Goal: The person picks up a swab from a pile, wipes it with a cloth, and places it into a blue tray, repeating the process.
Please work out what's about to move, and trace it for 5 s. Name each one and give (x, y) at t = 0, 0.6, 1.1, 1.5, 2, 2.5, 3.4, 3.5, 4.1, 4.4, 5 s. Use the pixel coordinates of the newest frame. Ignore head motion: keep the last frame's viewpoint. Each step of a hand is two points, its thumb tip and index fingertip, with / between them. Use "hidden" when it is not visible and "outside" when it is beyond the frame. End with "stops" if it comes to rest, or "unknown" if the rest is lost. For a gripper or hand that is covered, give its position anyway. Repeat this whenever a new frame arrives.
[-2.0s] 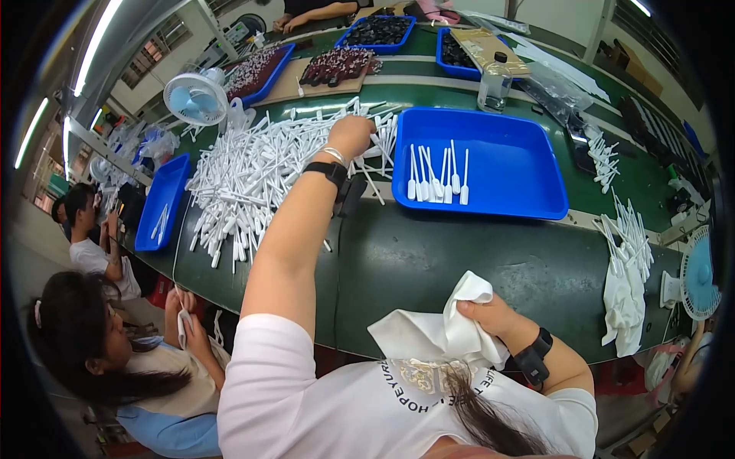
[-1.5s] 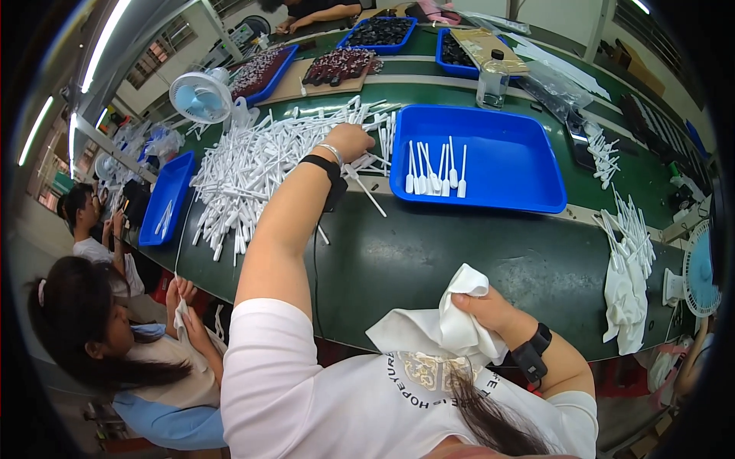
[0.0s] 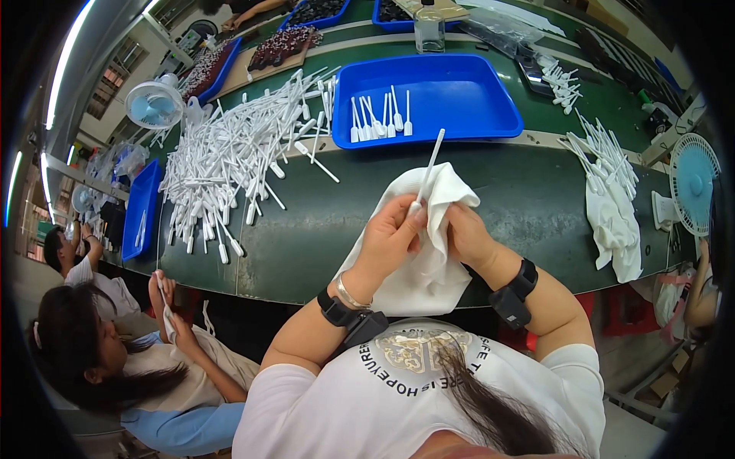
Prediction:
white wiping cloth: (423, 247) (428, 239) (405, 226) (401, 215) (398, 219) (400, 217) (397, 221) (405, 222) (404, 253) (401, 250) (418, 261)
white plastic swab: (427, 174) (448, 170) (449, 174) (452, 178) (450, 184) (457, 184) (457, 188) (457, 183) (358, 194) (385, 200) (386, 220)
left hand: (421, 215)/(428, 210) (426, 217)/(431, 211) (418, 190)/(427, 187) (419, 229)/(431, 223) (411, 231)/(419, 223) (416, 236)/(419, 226) (406, 217)/(411, 207) (404, 218)/(407, 205) (359, 192)/(373, 194) (385, 200)/(393, 207) (393, 218)/(400, 217)
right hand: (436, 209)/(417, 204) (430, 210)/(425, 194) (427, 195)/(423, 180) (428, 215)/(421, 195) (433, 210)/(423, 194) (436, 210)/(426, 195) (422, 223)/(417, 207) (424, 221)/(418, 207) (415, 246)/(406, 231) (419, 236)/(406, 224) (426, 235)/(413, 231)

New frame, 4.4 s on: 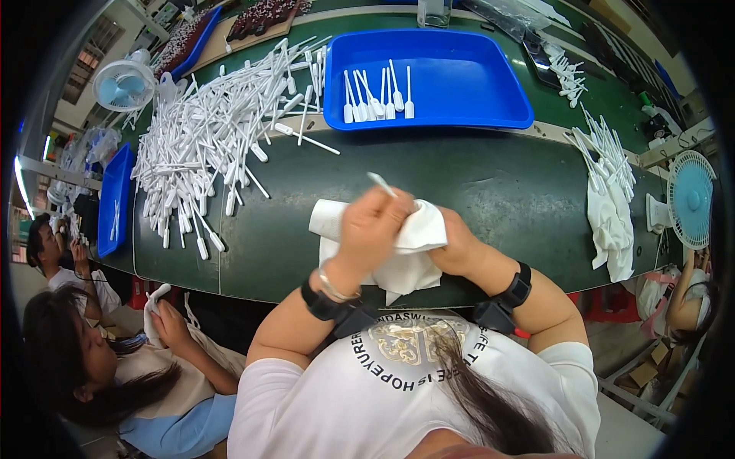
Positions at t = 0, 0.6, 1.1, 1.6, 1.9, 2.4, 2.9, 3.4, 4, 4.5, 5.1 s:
white wiping cloth: (404, 247) (423, 260) (421, 254) (404, 251) (404, 251) (405, 251) (413, 241) (425, 225) (412, 267) (426, 266) (415, 251)
white plastic swab: (393, 196) (400, 225) (366, 132) (348, 86) (347, 92) (347, 92) (347, 92) (347, 92) hidden hidden hidden
white plastic swab: (305, 138) (305, 138) (305, 138) (305, 138) (305, 138) (307, 168) (383, 169) (409, 177) (565, 172) hidden hidden
left hand: (391, 194)/(398, 201) (405, 220)/(411, 217) (442, 189)/(444, 185) (351, 71)/(334, 83) (297, 119)/(295, 118) (279, 176)/(280, 167) (392, 217)/(390, 211) (415, 231)/(414, 222) (572, 190)/(563, 195) (595, 200)/(597, 191) (312, 92)/(311, 84)
right hand: (423, 232)/(410, 218) (432, 233)/(417, 227) (436, 194)/(426, 189) (427, 219)/(416, 212) (426, 221)/(415, 214) (429, 218)/(416, 208) (447, 206)/(434, 193) (443, 195)/(430, 186) (416, 203)/(406, 194) (431, 222)/(417, 198) unknown

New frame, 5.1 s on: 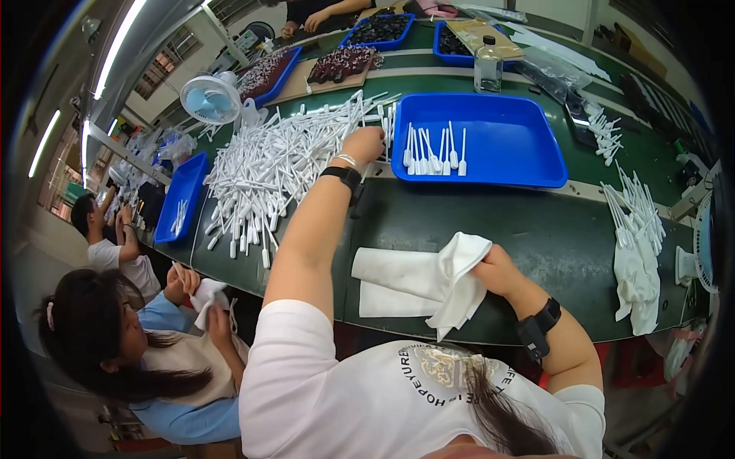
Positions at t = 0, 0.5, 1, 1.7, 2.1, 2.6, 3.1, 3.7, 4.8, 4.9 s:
white wiping cloth: (453, 289) (445, 276) (463, 263) (467, 264) (451, 270) (451, 273) (455, 268) (445, 290) (444, 297) (451, 295)
white plastic swab: hidden (394, 155) (475, 238) (468, 231) (482, 233) (488, 238) (490, 235) (436, 245) (420, 248) (427, 266)
left hand: (379, 143)/(379, 135) (360, 163)/(358, 158) (456, 268)/(455, 257) (458, 268)/(463, 265) (463, 272)/(468, 262) (455, 284)/(457, 265) (454, 272)/(464, 253) (442, 251)/(446, 249) (423, 245)/(429, 250) (442, 264)/(442, 264)

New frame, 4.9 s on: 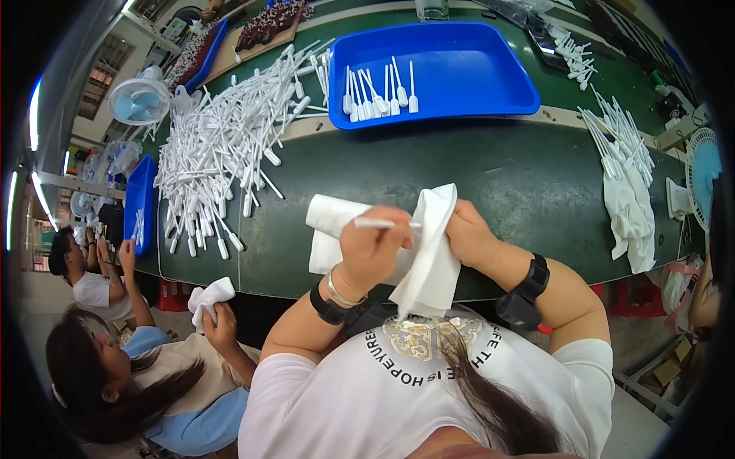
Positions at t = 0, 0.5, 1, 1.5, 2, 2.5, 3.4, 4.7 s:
white wiping cloth: (423, 252) (416, 247) (407, 249) (397, 251) (421, 226) (431, 221) (426, 236) (355, 210)
white plastic swab: (388, 225) (387, 108) hidden hidden hidden hidden hidden hidden
white plastic swab: hidden hidden hidden hidden (398, 156) (413, 156) (442, 177) (429, 182)
left hand: (402, 222)/(403, 222) (389, 98)/(384, 109) (337, 67)/(329, 80) (299, 104)/(301, 95) (341, 162)/(343, 159) (406, 204)/(401, 189) (431, 233)/(440, 227) (414, 220)/(413, 207)
right hand: (431, 215)/(417, 220) (425, 205)/(413, 212) (421, 215)/(410, 222) (417, 218)/(407, 222) (450, 188)/(430, 182) (458, 177)/(448, 165) (441, 205)/(430, 192) (433, 208)/(423, 186)

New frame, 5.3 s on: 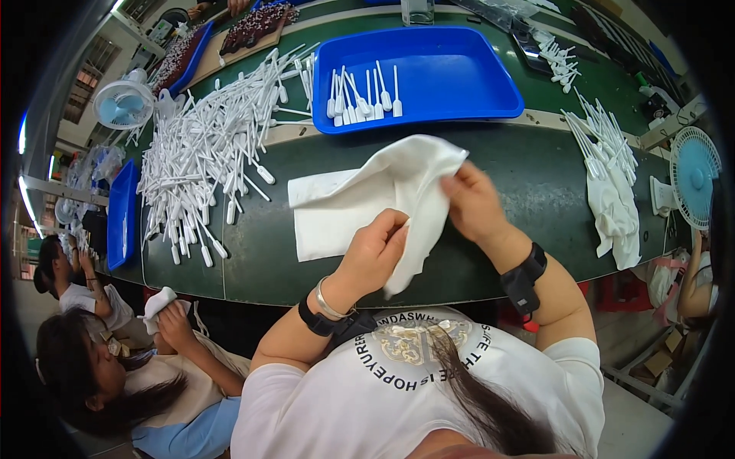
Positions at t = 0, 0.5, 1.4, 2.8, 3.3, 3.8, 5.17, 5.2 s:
white wiping cloth: (390, 201) (405, 196) (396, 229) (402, 233) (430, 230) (429, 214) (424, 225) (418, 219)
white plastic swab: hidden hidden (403, 168) (344, 207) (402, 161) (442, 135) hidden hidden
left hand: (408, 233)/(413, 227) (403, 235)/(427, 238) (368, 213)/(366, 217) (342, 201)/(354, 202) (438, 176)/(440, 177) (453, 137)/(456, 141) (518, 147)/(516, 131) (494, 158)/(492, 140)
right hand: (431, 193)/(420, 177) (469, 166)/(454, 151) (414, 218)/(409, 213) (418, 202)/(407, 214) (446, 165)/(430, 169) (457, 150)/(442, 152) (420, 163)/(410, 175) (432, 159)/(420, 168)

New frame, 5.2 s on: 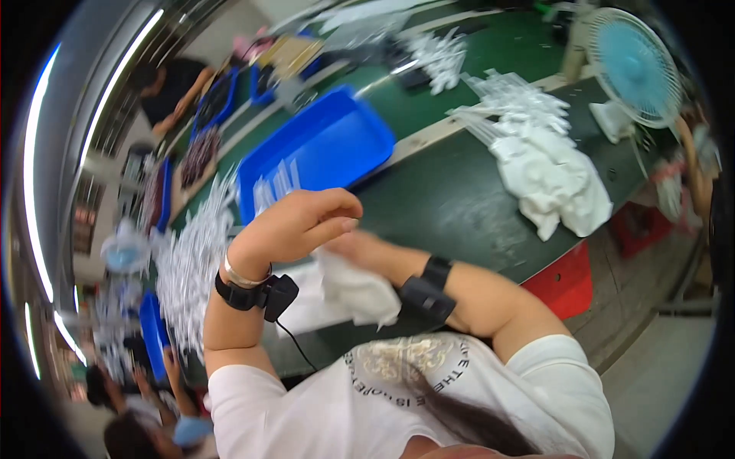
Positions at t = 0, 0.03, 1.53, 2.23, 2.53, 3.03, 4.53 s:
white wiping cloth: (342, 293) (332, 291) (339, 298) (323, 314) (321, 312) (319, 310) (323, 297)
white plastic swab: (226, 288) (226, 288) (226, 288) (226, 288) (226, 288) (224, 294) (303, 259)
left hand: (353, 210)/(356, 191) (335, 232)/(338, 213) (314, 302)/(297, 284) (305, 295)/(303, 280) (249, 284)/(245, 279) (238, 308)/(242, 309) (320, 293)/(324, 293)
right hand: (316, 248)/(316, 259) (322, 241)/(319, 251) (328, 247)/(315, 252) (314, 289)/(313, 270) (321, 283)/(317, 274) (320, 270)/(315, 266) (325, 290)/(316, 281)

